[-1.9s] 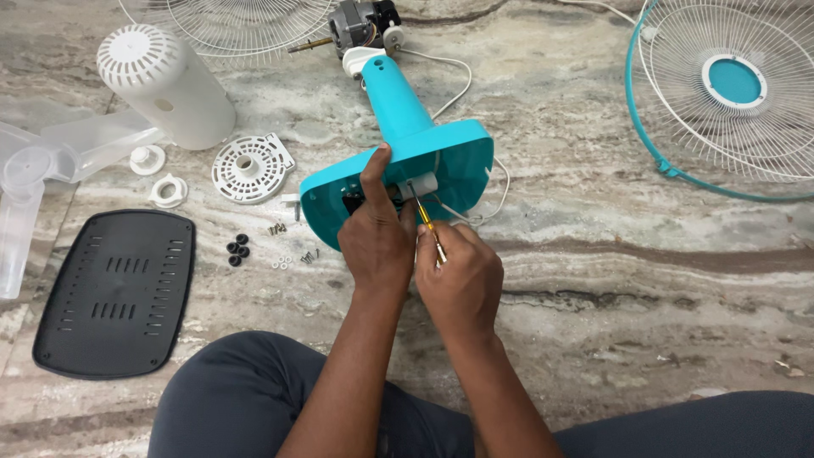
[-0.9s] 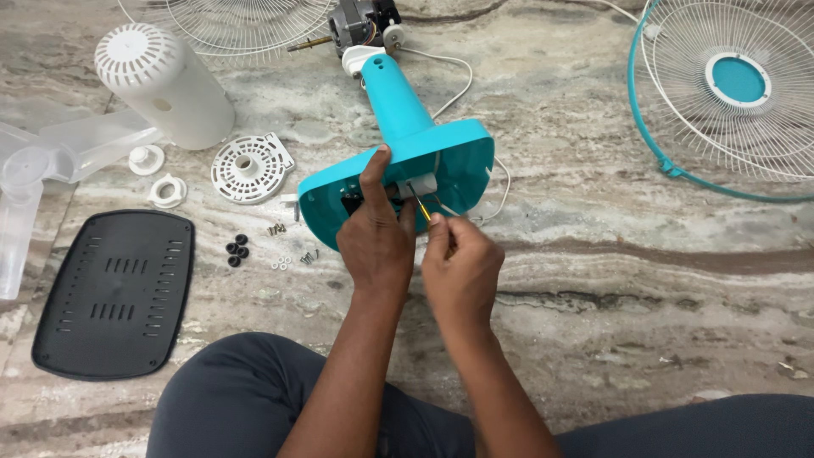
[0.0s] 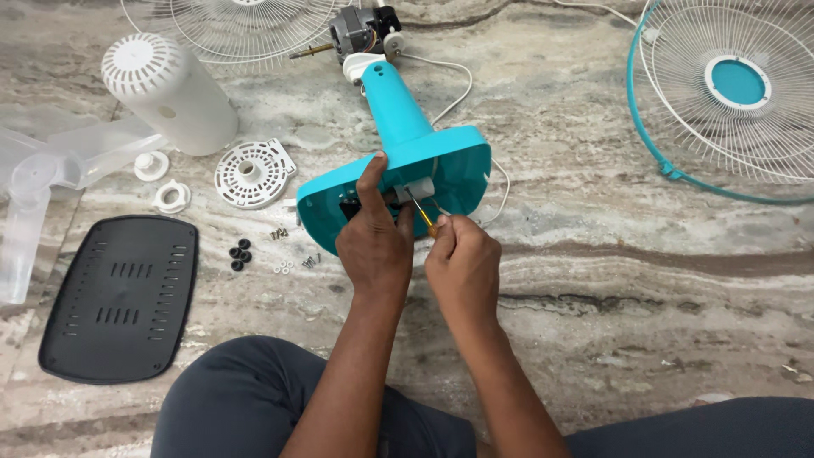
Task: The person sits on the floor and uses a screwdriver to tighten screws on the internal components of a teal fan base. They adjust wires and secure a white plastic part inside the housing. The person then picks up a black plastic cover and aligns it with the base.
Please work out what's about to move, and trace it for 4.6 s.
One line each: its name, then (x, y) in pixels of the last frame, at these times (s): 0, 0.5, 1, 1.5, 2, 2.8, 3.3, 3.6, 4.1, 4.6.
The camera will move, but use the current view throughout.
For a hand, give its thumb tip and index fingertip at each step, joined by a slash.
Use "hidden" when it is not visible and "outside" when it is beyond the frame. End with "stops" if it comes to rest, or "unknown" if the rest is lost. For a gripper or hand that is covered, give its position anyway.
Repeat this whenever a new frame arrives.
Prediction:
teal fan base with motor: (398, 163) (398, 163) (397, 162) (398, 163) (397, 163) (399, 162) (395, 164) (398, 167) (408, 192) (396, 194)
yellow-handled screwdriver: (427, 221) (425, 229) (431, 229) (430, 229) (423, 216) (425, 223) (421, 216) (423, 221) (474, 266) (455, 295)
left hand: (411, 205)/(376, 159) (406, 204)/(376, 158) (411, 202)/(375, 157) (410, 203)/(375, 157) (412, 204)/(377, 156) (415, 202)/(379, 158) (414, 205)/(379, 159) (412, 213)/(378, 156) (393, 253)/(347, 212) (395, 265)/(368, 243)
right hand: (439, 214)/(438, 233) (420, 231)/(429, 218) (425, 231)/(434, 221) (426, 232)/(434, 220) (428, 229)/(428, 219) (421, 221)/(425, 215) (428, 217)/(414, 232) (429, 229)/(418, 233) (463, 264)/(470, 261) (451, 317)/(456, 291)

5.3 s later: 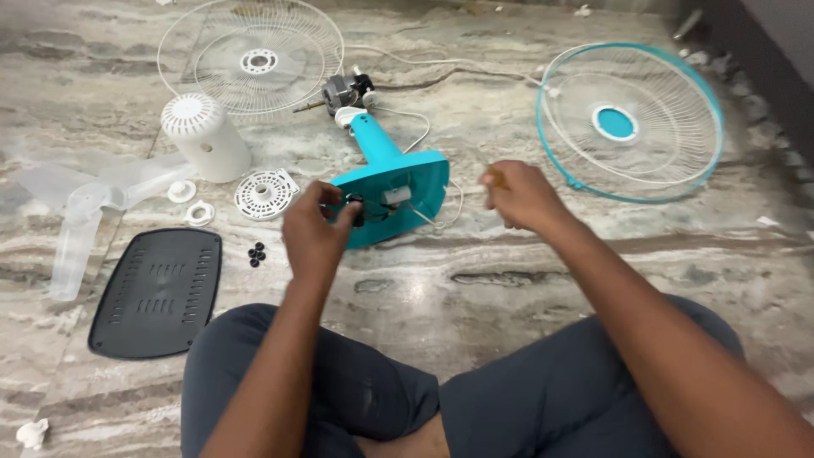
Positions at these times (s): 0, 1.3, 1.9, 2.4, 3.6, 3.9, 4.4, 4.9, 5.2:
teal fan base with motor: (384, 174) (406, 189) (414, 179) stops
yellow-handled screwdriver: (493, 176) (470, 210) (480, 220) (448, 245) (449, 245) (445, 248) (445, 249) (439, 252) (436, 243)
black vented plastic cover: (158, 291) (158, 291) (158, 291) (158, 291) (143, 273) (141, 273) (126, 265) (116, 209) (129, 157)
left hand: (355, 204)/(334, 193) (330, 227)/(332, 203) (286, 224)/(279, 213) (323, 236)/(322, 215) (215, 251)/(199, 249) (220, 261)/(194, 257) (177, 250)/(162, 253) (88, 212)/(82, 199) (88, 177)/(103, 175)
right hand: (486, 182)/(487, 188) (458, 247)/(462, 223) (460, 235)/(464, 224) (442, 260)/(446, 247) (441, 265)/(451, 249) (438, 269)/(448, 254) (438, 270)/(448, 256) (435, 274)/(442, 256) (427, 260)/(434, 245)

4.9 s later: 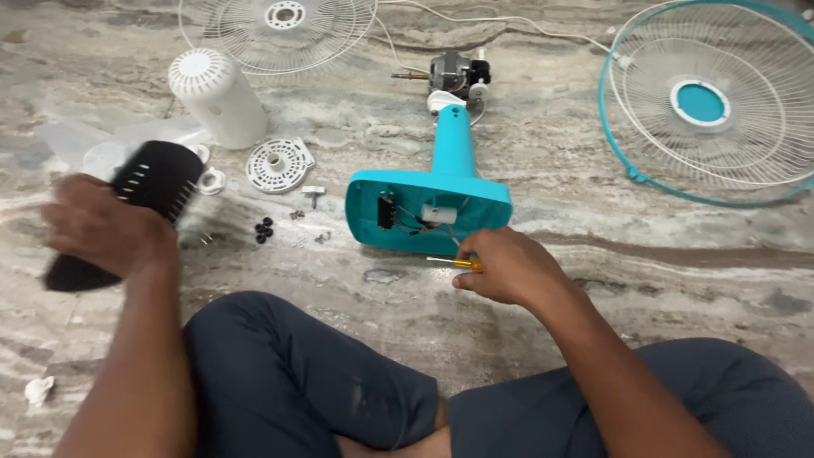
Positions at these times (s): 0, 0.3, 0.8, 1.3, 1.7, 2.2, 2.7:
yellow-handled screwdriver: (464, 263) (460, 254) (499, 222) (519, 222) (501, 270) (520, 235) (516, 236)
black vented plastic cover: (134, 204) (128, 158) (381, 238) (412, 236) (412, 277) (400, 279) (404, 265)
left hand: (107, 206)/(101, 193) (88, 179)/(103, 177) (374, 200)/(383, 196) (339, 228)/(331, 214) (342, 268)/(338, 253) (321, 251)/(332, 240) (328, 244)/(335, 233)
right hand: (457, 288)/(468, 267) (449, 274)/(459, 256) (445, 239)/(461, 211) (483, 244)/(517, 252) (487, 304)/(486, 277) (504, 259)/(506, 259) (494, 247)/(495, 252)

